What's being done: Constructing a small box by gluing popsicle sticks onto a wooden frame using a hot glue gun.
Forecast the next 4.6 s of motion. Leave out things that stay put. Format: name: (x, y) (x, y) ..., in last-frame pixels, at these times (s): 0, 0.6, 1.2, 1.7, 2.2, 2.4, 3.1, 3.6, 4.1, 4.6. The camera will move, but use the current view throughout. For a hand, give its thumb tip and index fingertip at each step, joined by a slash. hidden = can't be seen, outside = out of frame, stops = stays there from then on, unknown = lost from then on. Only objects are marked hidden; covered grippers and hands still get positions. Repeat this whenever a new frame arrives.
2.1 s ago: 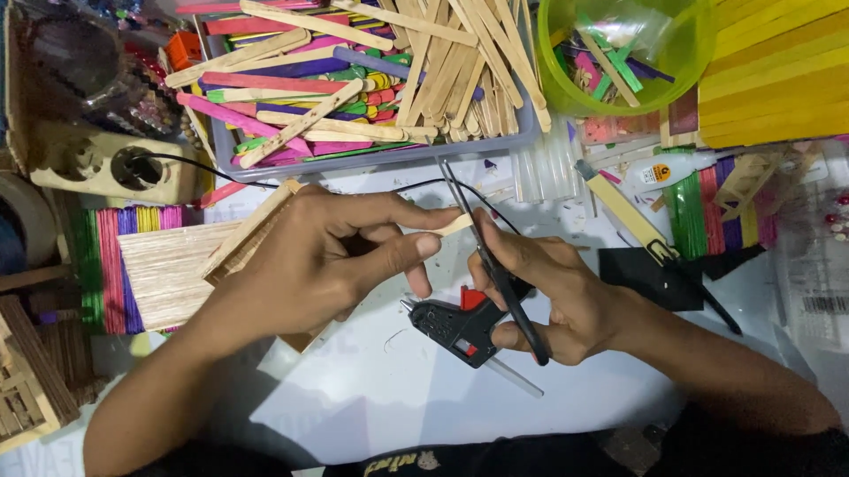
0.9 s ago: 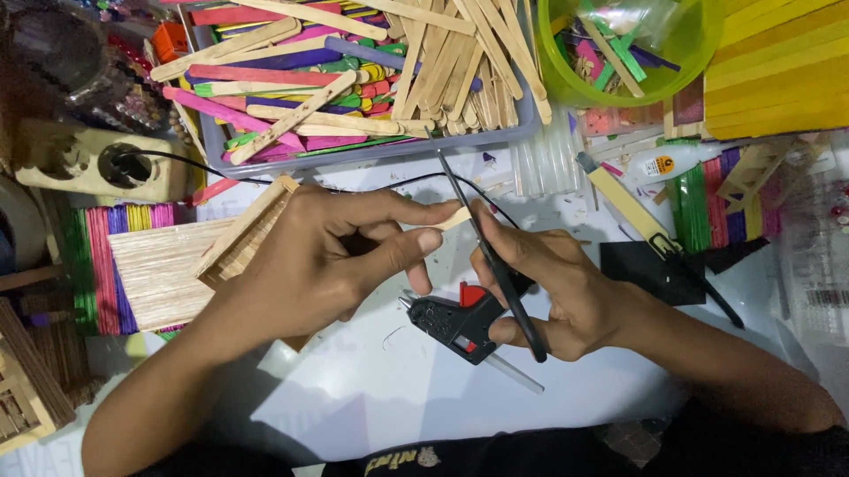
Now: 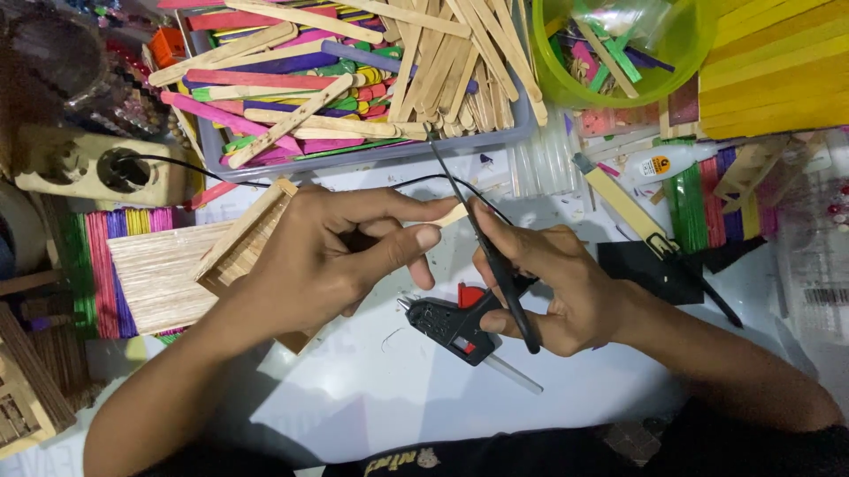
black and red scissors: (483, 244) (523, 250) (629, 108) (599, 213) (576, 184) (570, 149) stops
plain popsicle stick: (436, 221) (444, 228) (426, 223) (363, 228) (412, 269) (420, 278) (514, 250) (521, 263) (490, 263) (543, 272)
popsicle stick box frame: (259, 248) (259, 248) (259, 248) (259, 248) (259, 248) (259, 248) (311, 281) (328, 296) (394, 234) (436, 240)
left hand: (432, 236)/(461, 211) (440, 246)/(468, 208) (427, 244)/(441, 207) (360, 204)/(356, 185) (411, 277)/(398, 265) (419, 291)/(407, 275) (352, 257)/(375, 222) (302, 260)/(319, 260) (429, 272)/(413, 286) (447, 350)/(463, 263)
right hand: (484, 323)/(480, 207) (502, 290)/(515, 186) (589, 172)/(637, 51) (635, 266)/(639, 254) (582, 244)/(587, 175) (566, 240)/(572, 185) (510, 264)/(505, 257) (516, 275)/(501, 262) (462, 292)/(472, 230) (504, 257)/(499, 233)

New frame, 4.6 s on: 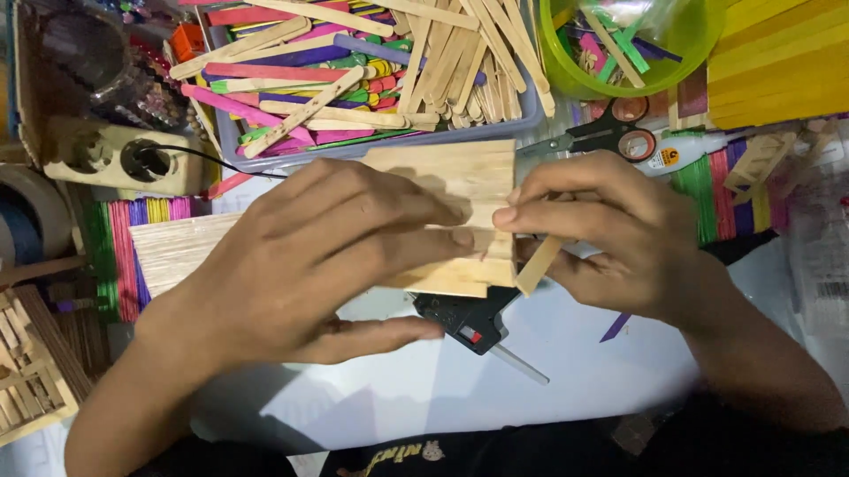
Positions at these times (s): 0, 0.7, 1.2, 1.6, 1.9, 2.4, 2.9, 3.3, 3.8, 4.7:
plain popsicle stick: (545, 256) (527, 213) (506, 205) (504, 195) (503, 195) (506, 195) (508, 196) hidden hidden hidden
popsicle stick box frame: (438, 216) (434, 221) (444, 219) (446, 215) (445, 215) (447, 215) (448, 221) (453, 224) (455, 229) (461, 227)
left hand: (449, 328)/(464, 242) (437, 193)/(442, 187) (438, 179)/(450, 183) (447, 171)/(457, 176) (444, 167)/(457, 178) (449, 170)/(469, 172) (460, 177)/(469, 173) (458, 179)/(465, 190) (455, 182)/(475, 191) (456, 191)/(481, 196)
right hand: (508, 242)/(502, 217) (535, 225)/(516, 209) (543, 212)/(496, 194) (547, 193)/(498, 185) (542, 193)/(496, 180) (542, 195)/(493, 180) (547, 189)/(503, 175) (552, 198)/(501, 198) (555, 202)/(505, 202) (543, 219)/(502, 200)

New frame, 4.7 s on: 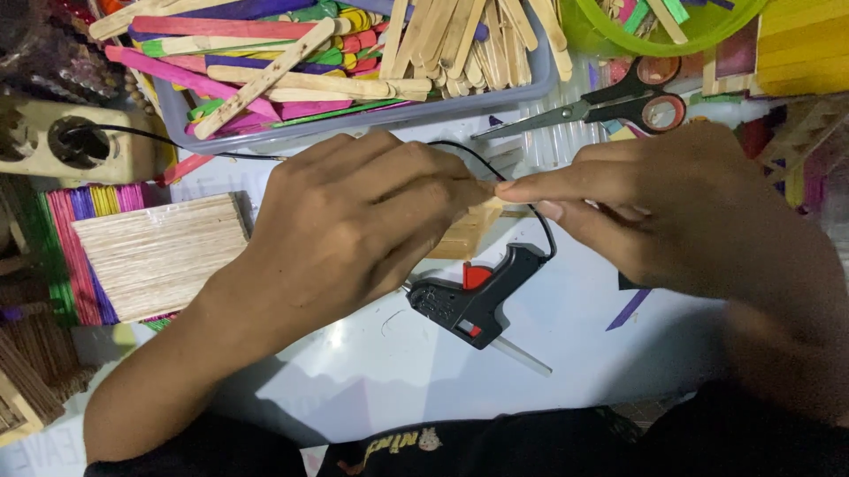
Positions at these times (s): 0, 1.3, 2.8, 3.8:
plain popsicle stick: hidden (564, 202) (539, 258) (586, 280)
popsicle stick box frame: (458, 232) (472, 198) (451, 187) (466, 224)
left hand: (451, 186)/(483, 192) (460, 191)/(452, 188) (452, 241)/(474, 205) (465, 232)/(464, 216)
right hand: (552, 207)/(504, 184) (505, 227)/(516, 197) (496, 224)/(502, 211) (519, 240)/(544, 244)

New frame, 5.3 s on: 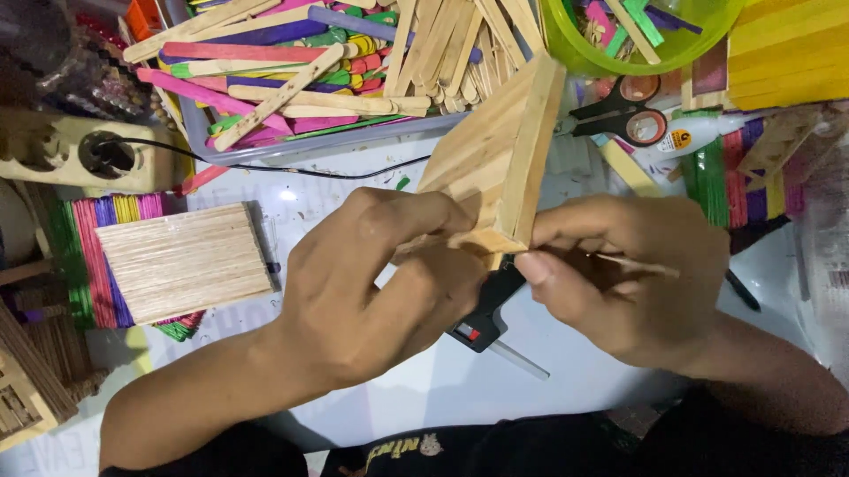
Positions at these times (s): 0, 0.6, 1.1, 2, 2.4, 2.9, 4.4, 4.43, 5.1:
plain popsicle stick: (626, 264) (613, 272) (607, 242) (639, 257) (647, 162) (534, 203) stops
popsicle stick box frame: (491, 166) (489, 162) (527, 179) (463, 206) (442, 226) (457, 206) stops
left hand: (461, 230)/(426, 275) (483, 256)/(488, 264) (475, 241)/(468, 255) (444, 233)/(408, 223) (429, 206)/(435, 198) (454, 205)/(451, 204) (465, 205)/(472, 194) stops
right hand: (524, 250)/(524, 243) (530, 261)/(535, 254) (522, 251)/(490, 231) (566, 246)/(551, 258) (572, 218)/(624, 141) (518, 214)/(492, 193) (515, 195)/(490, 200) (513, 196)/(489, 199) (538, 185)/(490, 199)

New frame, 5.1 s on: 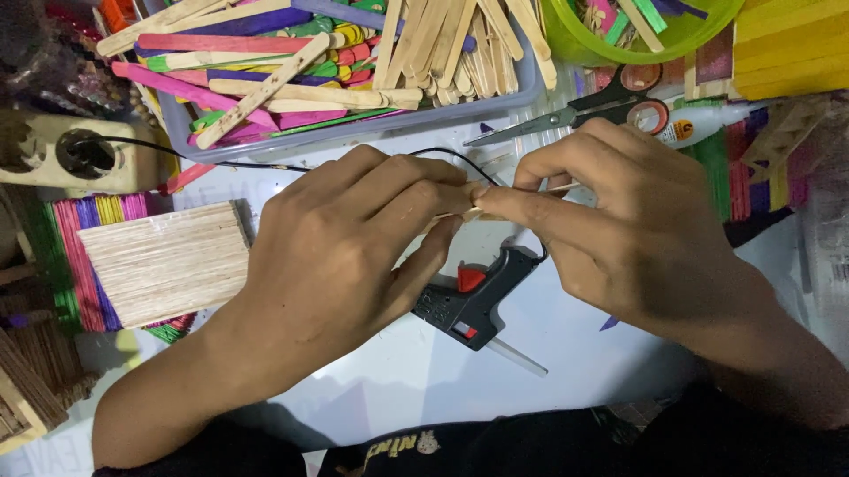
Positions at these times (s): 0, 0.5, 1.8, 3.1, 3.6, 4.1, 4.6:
plain popsicle stick: (531, 196) (546, 183) hidden hidden hidden hidden hidden
left hand: (451, 206)/(463, 194) (452, 197)/(467, 212) (453, 202)/(465, 197) (451, 198)/(464, 197) (458, 200)/(466, 186) stops
right hand: (532, 181)/(483, 197) (514, 192)/(487, 182) (511, 185)/(487, 185) (511, 190)/(484, 185) (521, 176)/(482, 183) (514, 179)/(482, 183) (514, 179)/(484, 186)

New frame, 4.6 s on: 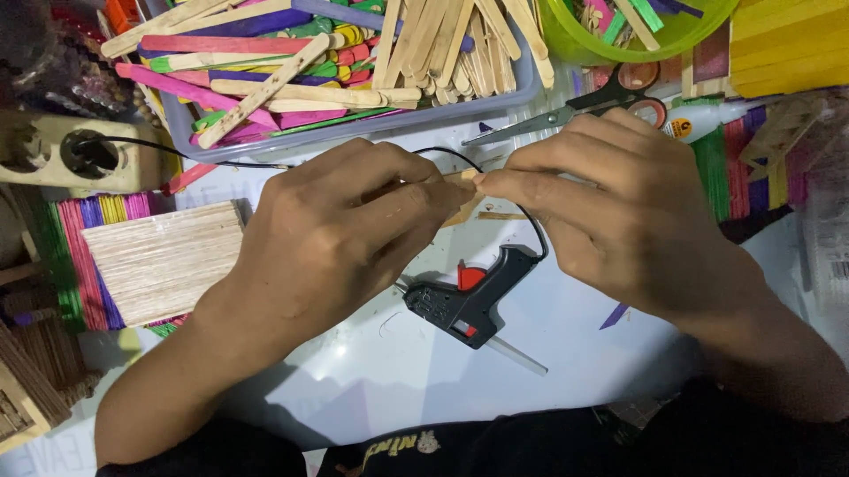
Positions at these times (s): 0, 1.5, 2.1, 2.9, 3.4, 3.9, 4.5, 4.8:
plain popsicle stick: hidden hidden (578, 169) (577, 172) (572, 172) (568, 161) (548, 89) (550, 86)
popsicle stick box frame: (455, 196) (452, 197) (458, 200) (456, 201) (448, 195) (448, 193) (437, 170) (437, 170)
black hot glue gun: (463, 299) (463, 299) (463, 299) (466, 306) (586, 301) (727, 253) (626, 194) (638, 204)
left hand: (446, 191)/(466, 187) (448, 188)/(471, 187) (470, 193)/(453, 198) (473, 195)/(435, 210) (463, 192)/(454, 197) (459, 188)/(449, 190) (442, 145)/(428, 155) (445, 141)/(442, 133)
right hand: (513, 177)/(483, 184) (510, 178)/(480, 177) (667, 239)/(655, 216) (499, 286)/(454, 262) (607, 330)/(584, 260) (627, 263)/(619, 234) (562, 206)/(577, 183) (568, 198)/(584, 180)

